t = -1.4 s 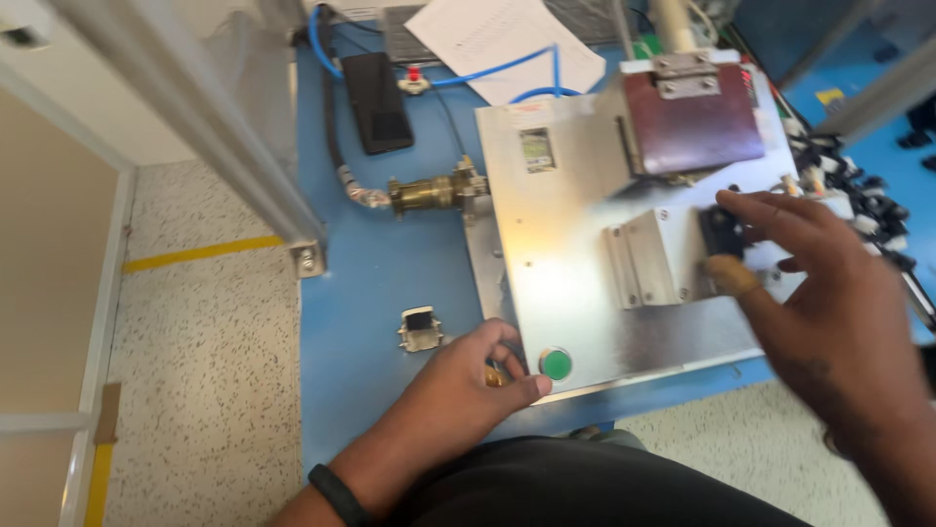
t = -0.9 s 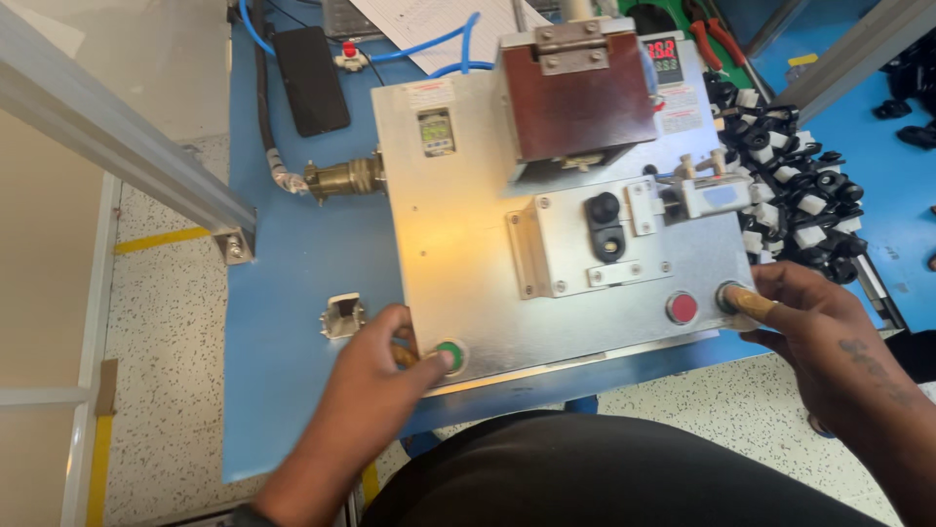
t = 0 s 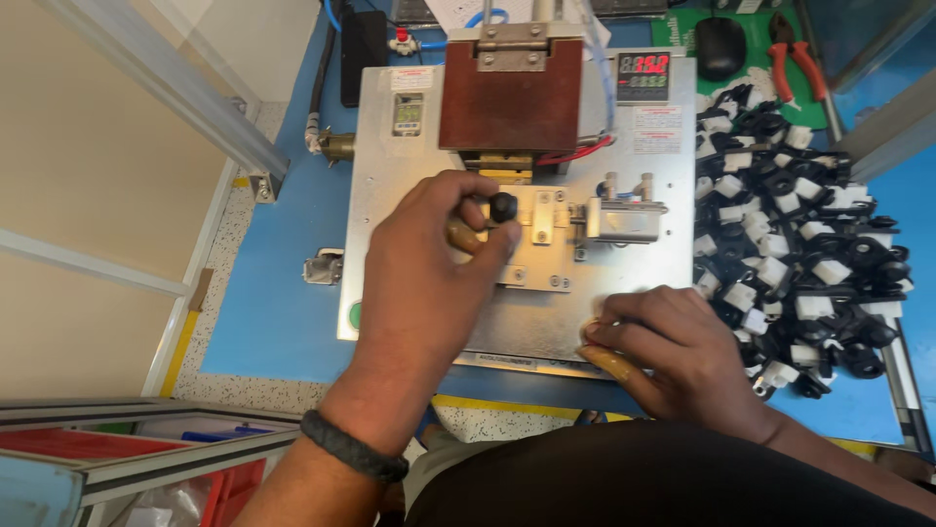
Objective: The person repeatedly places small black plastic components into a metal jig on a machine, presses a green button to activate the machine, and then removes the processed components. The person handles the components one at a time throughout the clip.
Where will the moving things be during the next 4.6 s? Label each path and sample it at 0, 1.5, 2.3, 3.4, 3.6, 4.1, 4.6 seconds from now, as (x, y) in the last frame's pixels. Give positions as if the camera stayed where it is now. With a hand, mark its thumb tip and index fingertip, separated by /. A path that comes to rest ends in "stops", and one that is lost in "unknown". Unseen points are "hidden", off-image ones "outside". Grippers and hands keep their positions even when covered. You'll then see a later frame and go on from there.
small black plastic component: (502, 217) (316, 295) (349, 301) (346, 298) (344, 294) stops
small black plastic component: hidden hidden (578, 229) (541, 228) (540, 225) stops
left hand: (515, 231)/(492, 187) (304, 267)/(324, 264) (363, 312)/(365, 302) (372, 316)/(370, 306) (372, 313)/(370, 304) stops
right hand: (597, 360)/(595, 338) (746, 263)/(768, 249) (571, 237)/(572, 193) (532, 237)/(494, 187) (519, 229)/(501, 192) (492, 252)/(494, 191) (496, 248)/(495, 184)

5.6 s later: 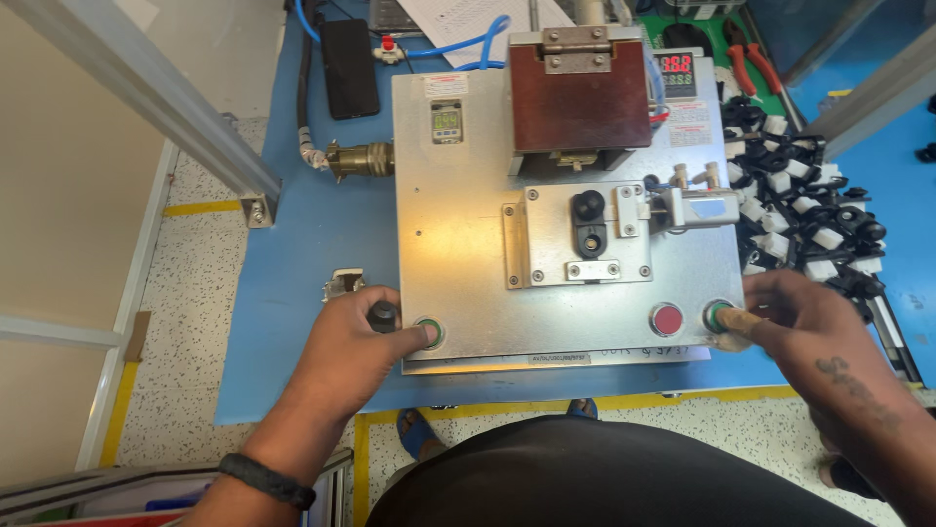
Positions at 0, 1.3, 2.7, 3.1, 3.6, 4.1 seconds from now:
small black plastic component: (382, 315) hidden (384, 321) (378, 296) (544, 231) hidden
small black plastic component: (588, 224) (343, 300) hidden hidden hidden hidden
small black plastic component: hidden (599, 223) (587, 235) (587, 235) (583, 218) (415, 212)
small black plastic component: hidden hidden hidden hidden (758, 167) (693, 337)
left hand: (431, 334)/(418, 326) (338, 299)/(347, 294) (431, 337)/(418, 323) (429, 282)/(414, 278) (612, 221)/(579, 181) (422, 194)/(415, 186)
right hand: (715, 317)/(735, 293) (600, 211)/(603, 196) (711, 320)/(716, 319) (758, 190)/(763, 183) (755, 177)/(762, 152) (681, 333)/(686, 305)

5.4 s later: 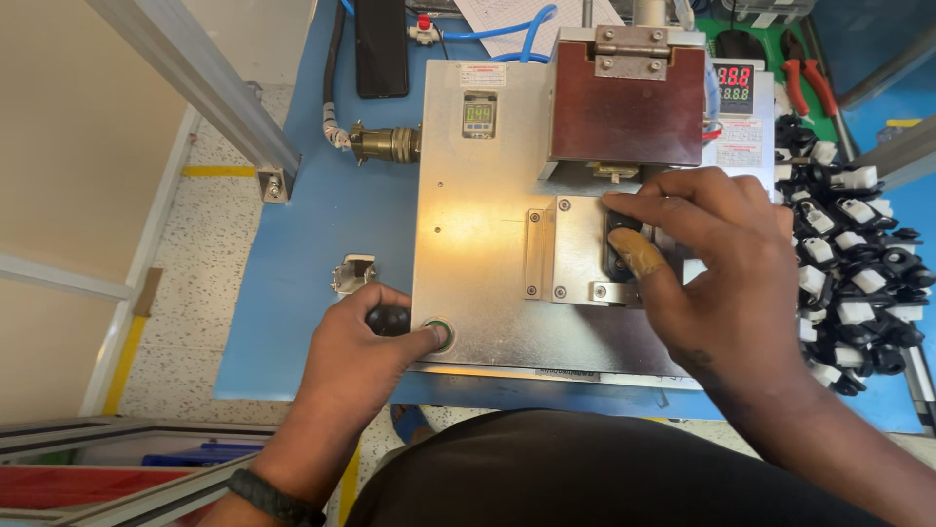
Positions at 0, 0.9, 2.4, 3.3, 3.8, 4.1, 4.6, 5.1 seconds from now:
small black plastic component: (620, 244) (607, 249) (395, 301) hidden hidden hidden hidden hidden
small black plastic component: hidden hidden (627, 248) (619, 251) (619, 251) (619, 251) (619, 251) (605, 229)
small black plastic component: hidden hidden hidden hidden hidden hidden (800, 183) (669, 247)
left hand: (439, 333)/(420, 321) (439, 338)/(421, 324) (416, 304)/(408, 311) (440, 341)/(420, 330) (438, 345)/(418, 337) (431, 346)/(412, 326) (588, 261)/(564, 232) (620, 207)/(604, 185)
right hand: (632, 250)/(615, 198) (750, 364)/(757, 358) (636, 235)/(629, 213) (728, 337)/(758, 297) (741, 362)/(749, 359) (747, 337)/(752, 340) (796, 190)/(810, 168) (697, 245)/(706, 214)

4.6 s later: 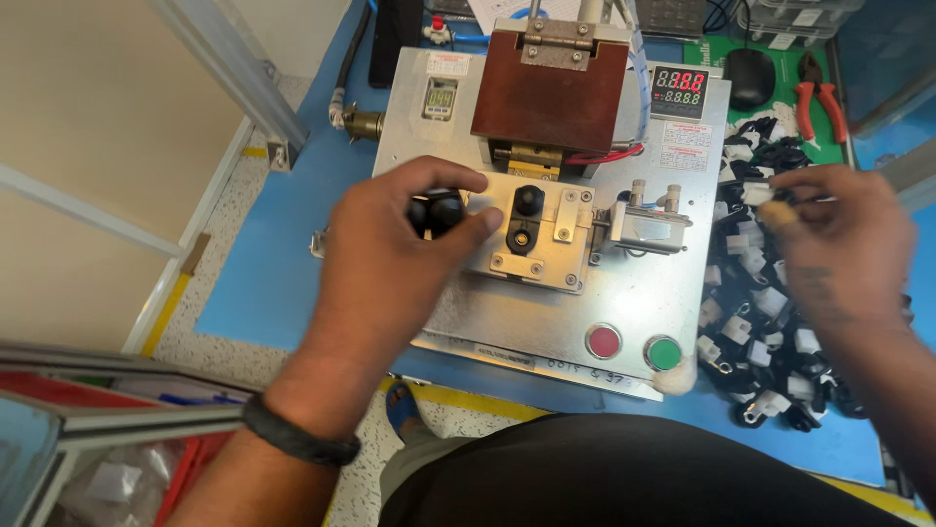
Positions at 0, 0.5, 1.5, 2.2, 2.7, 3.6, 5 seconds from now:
small black plastic component: (524, 220) (500, 192) hidden hidden hidden hidden hidden
small black plastic component: (775, 201) (587, 231) (533, 230) (533, 230) (540, 225) (557, 235) (514, 239)
left hand: (489, 225)/(475, 196) (508, 170)/(499, 149) (364, 298)/(361, 278) (373, 291)/(361, 282) (322, 269)/(328, 251) (345, 283)/(343, 284) (374, 305)/(343, 302)
right hand: (760, 204)/(778, 183) (587, 219)/(604, 193) (621, 300)/(692, 248) (683, 359)/(716, 354) (541, 203)/(542, 185) (537, 203)/(545, 192) (650, 354)/(663, 350)

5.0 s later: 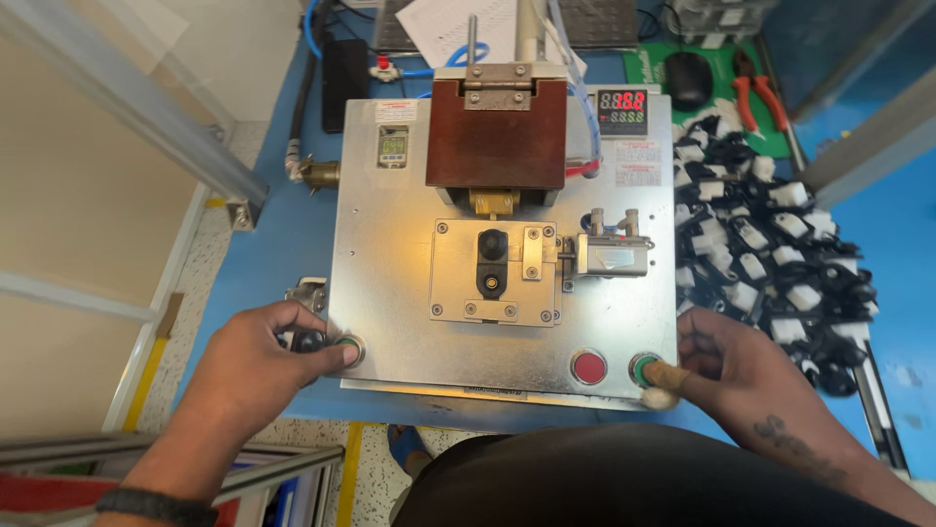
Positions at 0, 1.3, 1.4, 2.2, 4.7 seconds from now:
small black plastic component: (491, 263) (360, 275) (334, 295) hidden hidden
left hand: (359, 352)/(327, 352) (318, 278)/(312, 257) (293, 290)/(285, 272) (348, 337)/(319, 325) outside
right hand: (641, 361)/(653, 354) (507, 252)/(517, 223) (495, 249)/(503, 218) (651, 347)/(701, 322) (649, 249)/(650, 237)

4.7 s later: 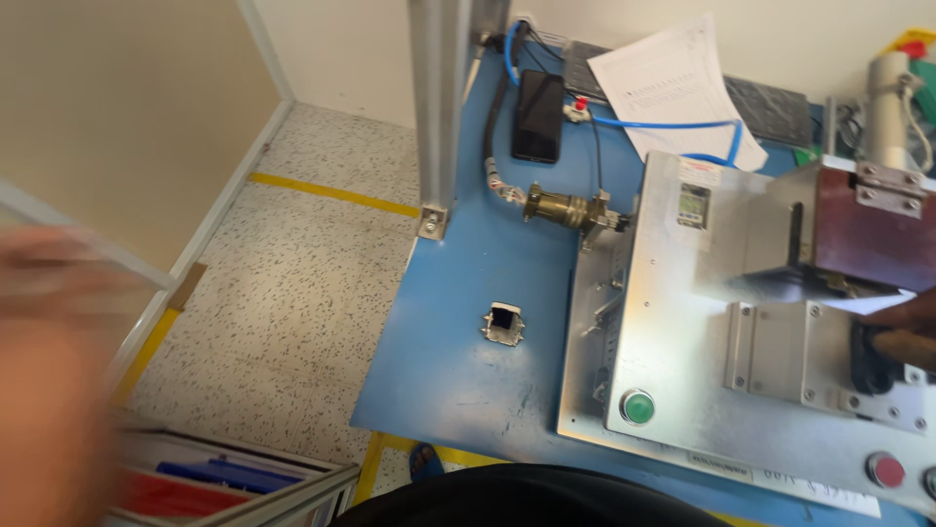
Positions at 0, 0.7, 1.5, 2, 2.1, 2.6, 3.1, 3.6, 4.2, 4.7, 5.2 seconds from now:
small black plastic component: (872, 359) (895, 360) (895, 360) (895, 360) (895, 343) (916, 352) (596, 359) (604, 384) (617, 383) (618, 387) (611, 378)
small black plastic component: hidden hidden hidden hidden hidden outside outside outside (904, 365) (899, 363) (913, 357)
left hand: (176, 296)/(167, 266) (665, 436)/(624, 391) (660, 397)/(622, 384) (893, 372)/(904, 313) (919, 378)/(911, 315) outside/(935, 332) (626, 334)/(600, 327) (665, 408)/(636, 392) (681, 408)/(651, 392) (684, 408)/(654, 390) (671, 399)/(640, 385)
right hand: (882, 346)/(871, 334) outside (911, 463)/(902, 459) (875, 319)/(884, 289) (857, 317)/(871, 285) outside outside outside (926, 370)/(929, 348) (895, 363)/(898, 333) (903, 356)/(921, 328)

